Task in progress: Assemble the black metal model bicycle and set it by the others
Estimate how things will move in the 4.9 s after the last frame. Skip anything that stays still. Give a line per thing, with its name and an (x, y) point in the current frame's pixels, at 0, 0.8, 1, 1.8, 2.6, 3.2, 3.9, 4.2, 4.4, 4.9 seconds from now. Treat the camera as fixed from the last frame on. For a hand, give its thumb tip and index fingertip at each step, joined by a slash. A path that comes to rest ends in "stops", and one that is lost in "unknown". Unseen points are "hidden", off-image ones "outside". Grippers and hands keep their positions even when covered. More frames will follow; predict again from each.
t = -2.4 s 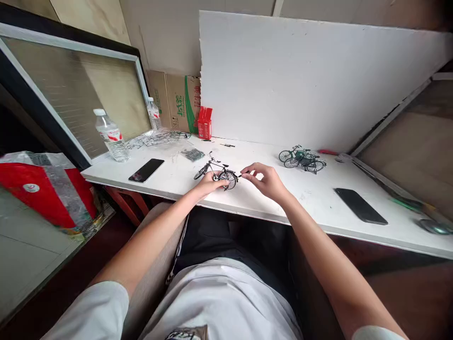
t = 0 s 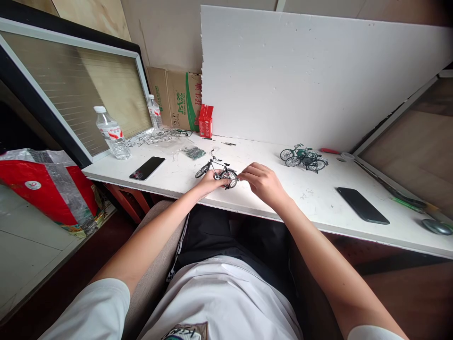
left hand: (233, 181)/(228, 175) (233, 181)/(229, 175) (233, 181)/(228, 175) (229, 178)/(224, 170) (229, 178)/(222, 171) (228, 178)/(221, 171) (226, 176)/(219, 168) (225, 173)/(220, 164) (228, 170)/(225, 161) (225, 170)/(222, 165)
right hand: (248, 175)/(235, 180) (238, 177)/(245, 183) (236, 178)/(248, 185) (240, 177)/(242, 180) (239, 180)/(238, 182) (239, 181)/(237, 182) (234, 178)/(239, 190) (236, 177)/(233, 181) (238, 176)/(234, 173) (238, 177)/(233, 176)

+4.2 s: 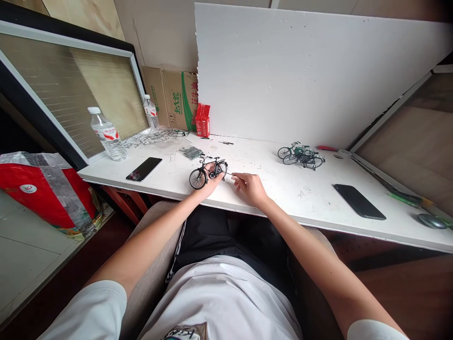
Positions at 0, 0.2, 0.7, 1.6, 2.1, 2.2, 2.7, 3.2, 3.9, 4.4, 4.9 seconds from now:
right hand: (234, 176)/(231, 181) (235, 175)/(231, 172) (234, 176)/(230, 175) (240, 168)/(235, 170) (241, 168)/(240, 170) (242, 169)/(240, 169) (245, 170)/(242, 170) (244, 171)/(242, 173) (239, 175)/(233, 174) (234, 176)/(231, 177) (234, 177)/(231, 181)

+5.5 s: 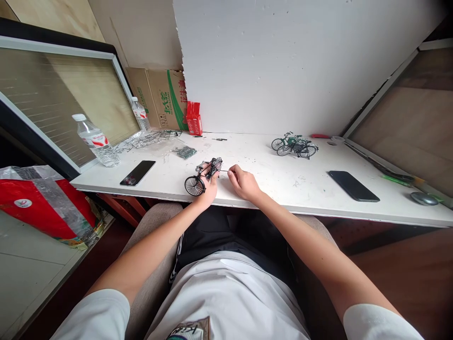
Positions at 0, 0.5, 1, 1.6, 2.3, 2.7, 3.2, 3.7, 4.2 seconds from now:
right hand: (229, 172)/(228, 174) (227, 175)/(225, 178) (227, 169)/(224, 182) (225, 174)/(230, 174) (225, 174)/(228, 178) stops

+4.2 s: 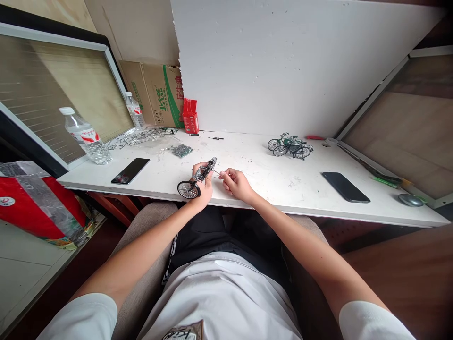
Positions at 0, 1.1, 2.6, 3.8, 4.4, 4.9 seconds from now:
black model bicycle: (199, 177) (218, 167) (213, 169) (193, 159) stops
small screwdriver: (219, 174) (238, 165) (229, 176) (242, 169) hidden hidden
left hand: (212, 170)/(205, 160) (219, 159)/(218, 168) (213, 153)/(211, 156) (188, 140)/(188, 148) (187, 139)/(186, 144) (189, 139)/(189, 144)
right hand: (221, 172)/(224, 180) (228, 166)/(228, 155) (223, 168)/(226, 161) (240, 169)/(238, 169) (222, 161)/(220, 162) (220, 160)/(220, 164)

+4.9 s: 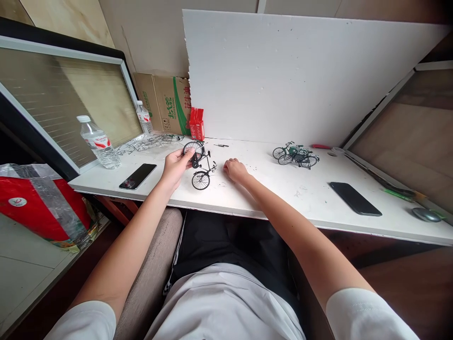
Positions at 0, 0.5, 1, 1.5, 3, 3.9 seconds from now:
black model bicycle: (199, 164) (217, 167) (226, 166) (231, 166) (238, 181) (238, 183)
left hand: (197, 148)/(196, 153) (214, 155)/(210, 154) (225, 156)/(221, 156) (231, 163)/(227, 151) (236, 164)/(234, 160) (236, 165)/(234, 161)
right hand: (225, 168)/(225, 171) (237, 158)/(239, 162) (244, 161)/(244, 157) (239, 164)/(235, 165) (240, 163)/(239, 163) (240, 163)/(240, 165)

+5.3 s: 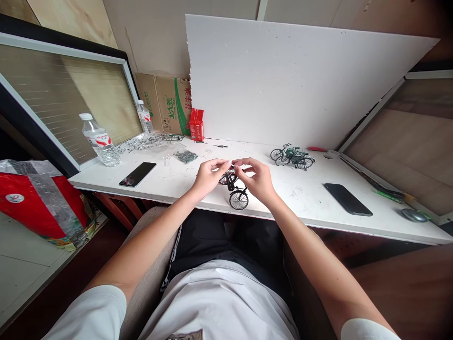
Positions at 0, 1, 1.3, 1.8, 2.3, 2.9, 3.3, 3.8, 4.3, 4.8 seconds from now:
left hand: (232, 161)/(232, 164) (234, 165)/(234, 168) (235, 166)/(234, 169) (234, 167)/(233, 172) (233, 162)/(234, 167) (238, 174)/(239, 162) (237, 165)/(238, 160) (237, 168)/(238, 163) (238, 168)/(238, 163) (239, 172)/(238, 165)
right hand: (235, 167)/(234, 167) (229, 172)/(231, 175) (229, 174)/(231, 176) (228, 175)/(230, 178) (229, 171)/(230, 173) (234, 163)/(236, 167) stops

